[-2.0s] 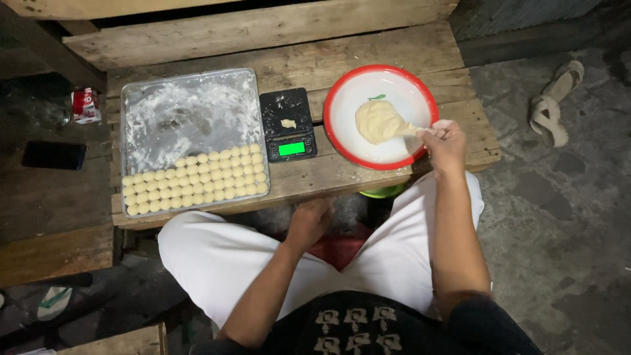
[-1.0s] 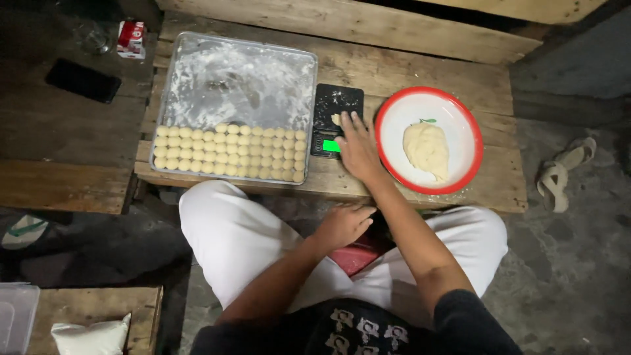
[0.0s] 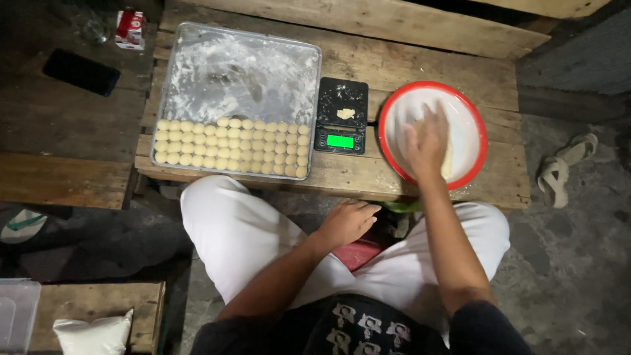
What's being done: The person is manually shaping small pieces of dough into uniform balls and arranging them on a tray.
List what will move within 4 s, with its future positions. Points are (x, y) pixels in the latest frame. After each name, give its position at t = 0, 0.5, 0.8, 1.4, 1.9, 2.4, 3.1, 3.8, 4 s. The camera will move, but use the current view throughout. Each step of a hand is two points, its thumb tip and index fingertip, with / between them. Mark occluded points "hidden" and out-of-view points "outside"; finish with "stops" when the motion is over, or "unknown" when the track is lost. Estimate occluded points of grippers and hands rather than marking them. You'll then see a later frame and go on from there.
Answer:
large lump of dough: (441, 153) (426, 135) (423, 133) (431, 133) (431, 142) stops
left hand: (375, 218)/(380, 209) (367, 217)/(364, 218) (346, 146)/(346, 128) (342, 119)/(339, 112) (398, 184)/(397, 185) (402, 229)/(399, 196) (377, 247)/(387, 222) (357, 213)/(396, 202) (349, 210)/(391, 198)
right hand: (404, 124)/(424, 104) (413, 140)/(439, 119) (407, 143)/(431, 120) (420, 139)/(447, 112) (417, 173)/(409, 135) (395, 275)/(404, 198) (364, 309)/(410, 233) (365, 284)/(386, 221) (349, 286)/(370, 223)

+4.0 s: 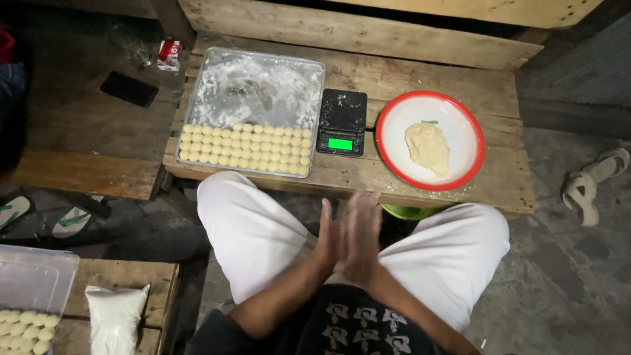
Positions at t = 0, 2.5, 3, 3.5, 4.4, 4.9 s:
small piece of dough: hidden hidden hidden hidden (232, 147) (216, 114)
left hand: (333, 192)/(375, 187) (331, 218)/(367, 199) (343, 212)/(362, 195) (347, 211)/(363, 194) (246, 151)/(233, 135) (221, 118)/(217, 112)
right hand: (335, 266)/(355, 209) (343, 265)/(355, 220) (349, 223)/(382, 196) (354, 209)/(357, 186) (391, 209)/(401, 179) (380, 201)/(390, 177)

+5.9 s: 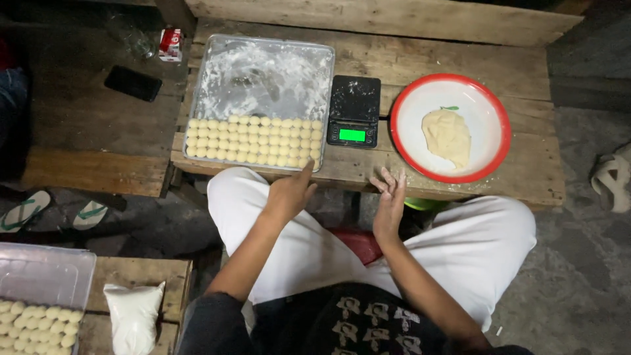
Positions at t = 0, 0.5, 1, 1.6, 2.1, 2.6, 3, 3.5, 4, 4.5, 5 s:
large lump of dough: (447, 136) (447, 136) (447, 136) (447, 136) (448, 136) (448, 128) (450, 127) (449, 127) (452, 128) (466, 131) (452, 129)
small piece of dough: hidden hidden hidden hidden hidden hidden hidden (468, 154) (508, 163) (481, 140) (380, 112)
left hand: (314, 186)/(312, 164) (324, 182)/(316, 156) (332, 158)/(318, 139) (376, 151)/(372, 144) (432, 189)/(438, 174) (461, 166)/(478, 138) (454, 160)/(472, 130) (452, 158)/(471, 130) (446, 161)/(466, 128) (456, 111)/(450, 104) (394, 119)/(390, 113)
right hand: (389, 193)/(406, 171) (386, 194)/(404, 174) (384, 193)/(401, 173) (423, 166)/(434, 160) (463, 161)/(470, 160) (466, 152)/(469, 148) (462, 158)/(479, 136) (466, 158)/(468, 153) (503, 161)/(513, 155) (502, 156)/(530, 139) (457, 153)/(501, 133)

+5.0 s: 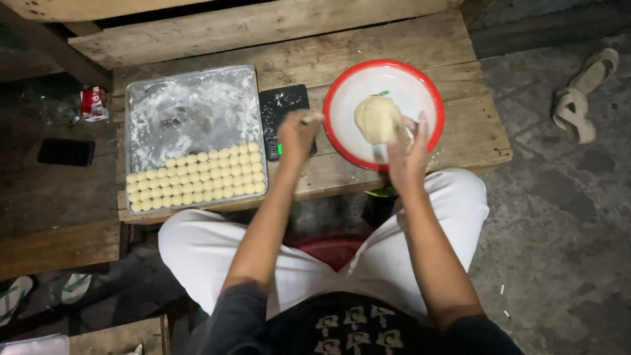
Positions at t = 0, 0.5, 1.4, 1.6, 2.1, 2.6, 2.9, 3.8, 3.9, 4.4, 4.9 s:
small piece of dough: (312, 117) (289, 119) (285, 120) (298, 135) (337, 180) hidden hidden hidden hidden hidden hidden
left hand: (325, 122)/(320, 116) (285, 110)/(279, 99) (293, 168)/(297, 162) (287, 129)/(292, 114) (312, 186)/(323, 192) (331, 240)/(353, 224) (336, 252)/(350, 223) (285, 256)/(309, 213) (272, 248)/(299, 206) (275, 254)/(303, 208) (270, 268)/(306, 218)
right hand: (389, 142)/(423, 113) (399, 138)/(421, 116) (385, 139)/(392, 129) (378, 142)/(384, 131) (353, 178)/(363, 147) (325, 248)/(344, 209) (324, 337)/(312, 276) (300, 277)/(326, 227) (306, 345)/(298, 254) (318, 264)/(315, 227) (317, 314)/(312, 236)

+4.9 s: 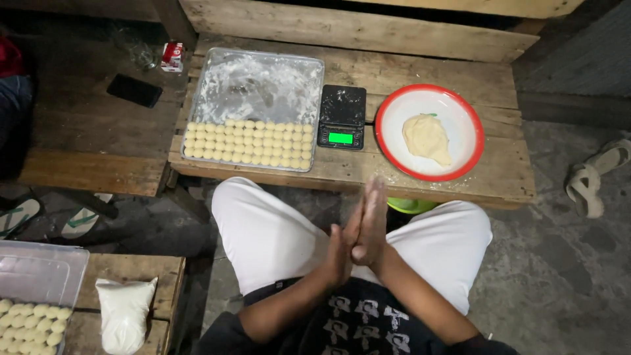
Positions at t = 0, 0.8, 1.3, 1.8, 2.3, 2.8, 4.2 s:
left hand: (326, 216)/(362, 187) (339, 218)/(373, 201) (330, 217)/(357, 198) (348, 207)/(374, 211) (343, 189)/(363, 179) (320, 187)/(328, 179) (213, 123)/(220, 117)
right hand: (356, 268)/(369, 199) (351, 222)/(371, 199) (339, 256)/(351, 199) (352, 224)/(365, 192) (343, 240)/(365, 194) (378, 192)/(400, 165) (414, 189)/(420, 176)

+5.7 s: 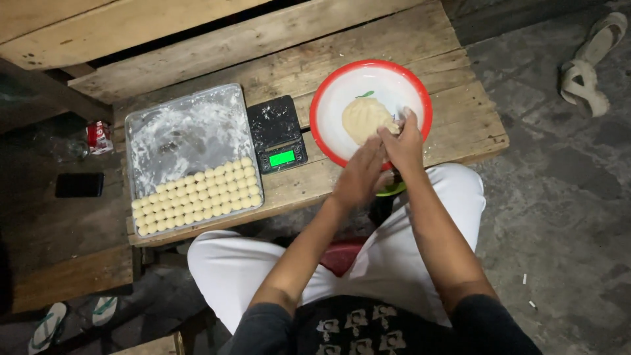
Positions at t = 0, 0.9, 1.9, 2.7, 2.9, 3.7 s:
small piece of dough: hidden (398, 134) (402, 131) (279, 130) (272, 123) (267, 127)
left hand: (394, 172)/(391, 145) (390, 145)/(396, 115) (376, 142)/(370, 104) (283, 134)/(278, 128) (271, 133)/(263, 121) (319, 217)/(317, 225)
right hand: (384, 132)/(404, 110) (398, 139)/(401, 133) (424, 132)/(442, 106) (391, 133)/(428, 105) (378, 140)/(415, 108) (380, 151)/(395, 119)

